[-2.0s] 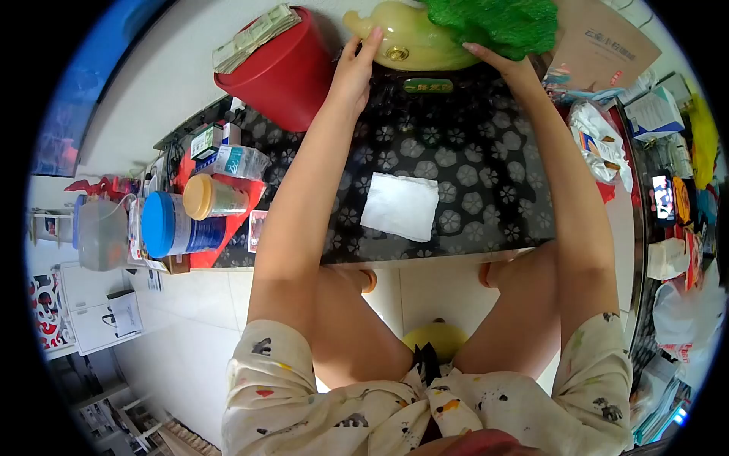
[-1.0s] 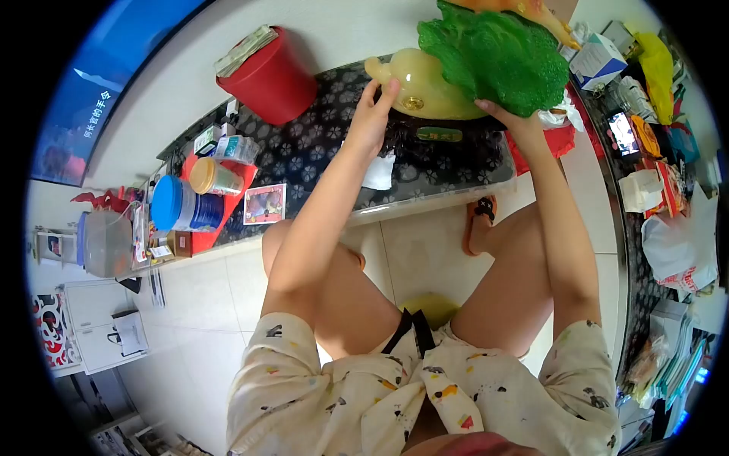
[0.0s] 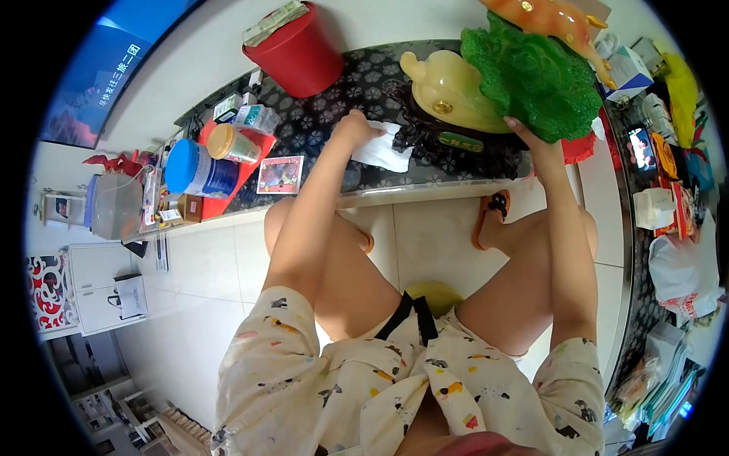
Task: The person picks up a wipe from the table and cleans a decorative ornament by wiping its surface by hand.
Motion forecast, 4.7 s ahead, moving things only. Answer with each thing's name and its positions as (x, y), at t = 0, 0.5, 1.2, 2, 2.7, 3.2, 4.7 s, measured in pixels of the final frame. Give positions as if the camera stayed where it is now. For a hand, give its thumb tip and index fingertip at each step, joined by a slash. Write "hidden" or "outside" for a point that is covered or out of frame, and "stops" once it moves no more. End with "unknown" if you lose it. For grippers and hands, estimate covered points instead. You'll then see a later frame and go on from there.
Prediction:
green and yellow cabbage ornament on dark base: (505, 87) (505, 88) (502, 89) (509, 87) (508, 86) (509, 90) (464, 85)
white wipe: (383, 146) (379, 145) (355, 91) (417, 77) stops
left hand: (382, 132)/(359, 118) (373, 129)/(366, 118) (343, 80)/(332, 72) (441, 90)/(428, 52) (435, 97)/(421, 61) (428, 69)/(421, 60) (368, 69)/(367, 91)
right hand: (509, 119)/(515, 105) (513, 115)/(519, 101) (511, 116)/(519, 97) (516, 117)/(520, 101) (511, 124)/(517, 108) (551, 112)/(543, 109) unknown

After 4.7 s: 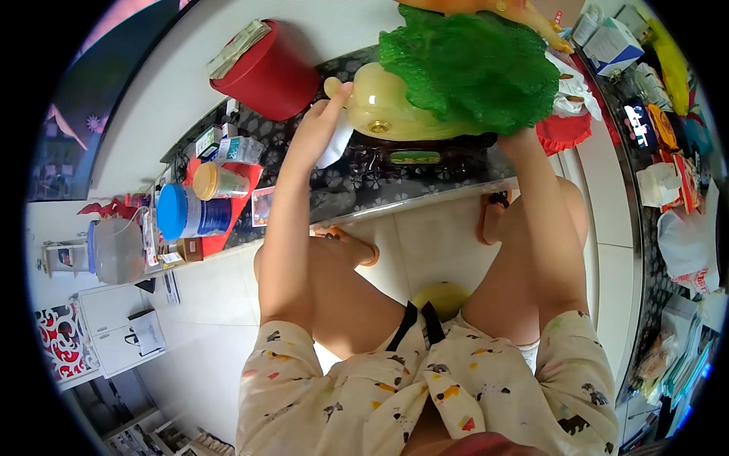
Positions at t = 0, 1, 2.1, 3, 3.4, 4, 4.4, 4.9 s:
white wipe: (335, 139) (335, 139) (335, 139) (289, 89) (330, 81) (350, 80) (350, 73) (328, 83)
left hand: (342, 87)/(346, 108) (344, 85)/(356, 98) (343, 102)/(321, 98) (268, 73)/(271, 64) (318, 71)/(324, 64) (345, 90)/(342, 78) (342, 87)/(341, 74) (321, 85)/(334, 87)

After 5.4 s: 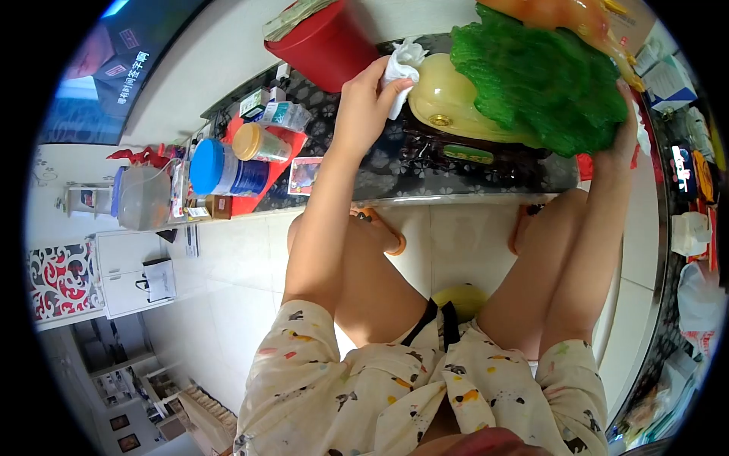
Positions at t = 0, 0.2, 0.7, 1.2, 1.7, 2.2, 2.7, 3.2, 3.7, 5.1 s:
white wipe: (402, 71) (405, 66) (407, 65) (408, 65) (406, 66) (408, 63) (407, 64) (408, 63) (409, 63) (390, 50)
left hand: (406, 77)/(398, 64) (411, 73)/(399, 63) (413, 68)/(400, 65) (410, 74)/(401, 58) (404, 77)/(400, 60) (411, 71)/(399, 61) (403, 74)/(399, 56) (407, 75)/(398, 60) (410, 66)/(396, 65) (349, 41)/(383, 38)

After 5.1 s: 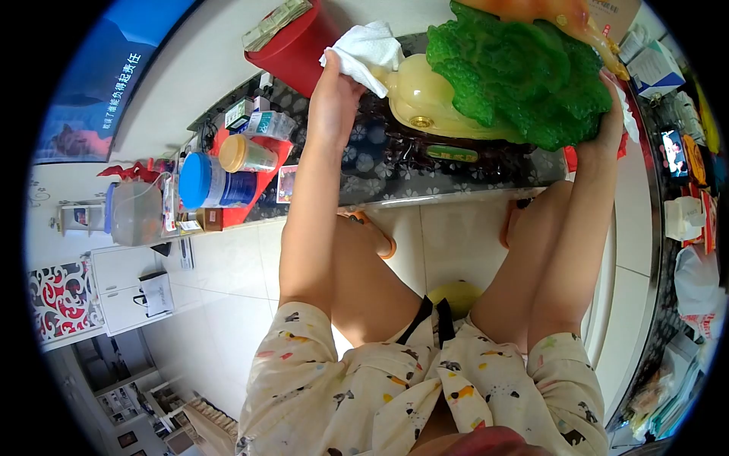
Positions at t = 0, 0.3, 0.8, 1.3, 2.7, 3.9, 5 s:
white wipe: (367, 55) (395, 67) (411, 87) (411, 87) (411, 87) (411, 79) (397, 83)
left hand: (325, 49)/(360, 43) (356, 50)/(390, 39) (245, 121)/(260, 77) outside outside (417, 101)/(415, 69) (379, 104)/(357, 48)

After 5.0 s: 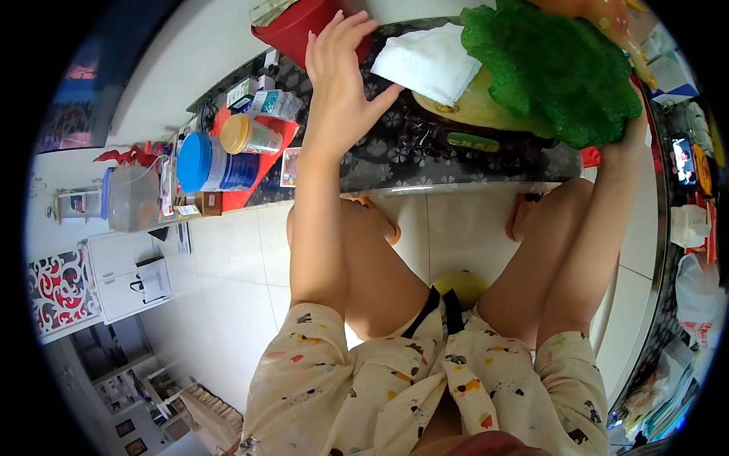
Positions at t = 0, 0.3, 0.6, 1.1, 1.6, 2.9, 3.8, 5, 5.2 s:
white wipe: (427, 64) (438, 63) (442, 58) (370, 66) (412, 78) (438, 58) (460, 98) (437, 55) (440, 56)
left hand: (404, 85)/(387, 22) (420, 98)/(433, 75) (427, 87)/(433, 71) (324, 48)/(338, 43) (387, 40)/(394, 40) (467, 86)/(461, 52) (469, 142)/(489, 108) (447, 72)/(440, 46) (450, 87)/(444, 49)

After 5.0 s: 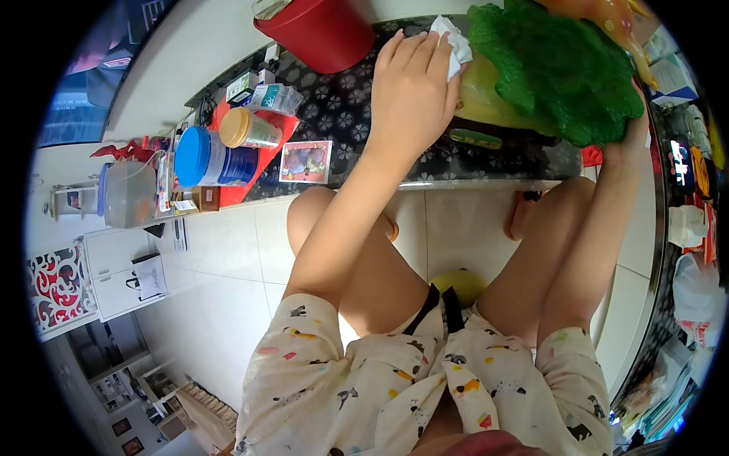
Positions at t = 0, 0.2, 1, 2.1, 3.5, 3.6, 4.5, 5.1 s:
white wipe: (444, 50) (447, 51) (468, 103) (434, 41) (428, 77) (423, 80) (349, 71) (447, 60)
left hand: (454, 68)/(447, 42) (455, 83)/(452, 45) (466, 103)/(463, 119) (446, 55)/(442, 40) (426, 114)/(430, 76) (424, 118)/(429, 81) (311, 69)/(334, 70) (465, 99)/(472, 59)

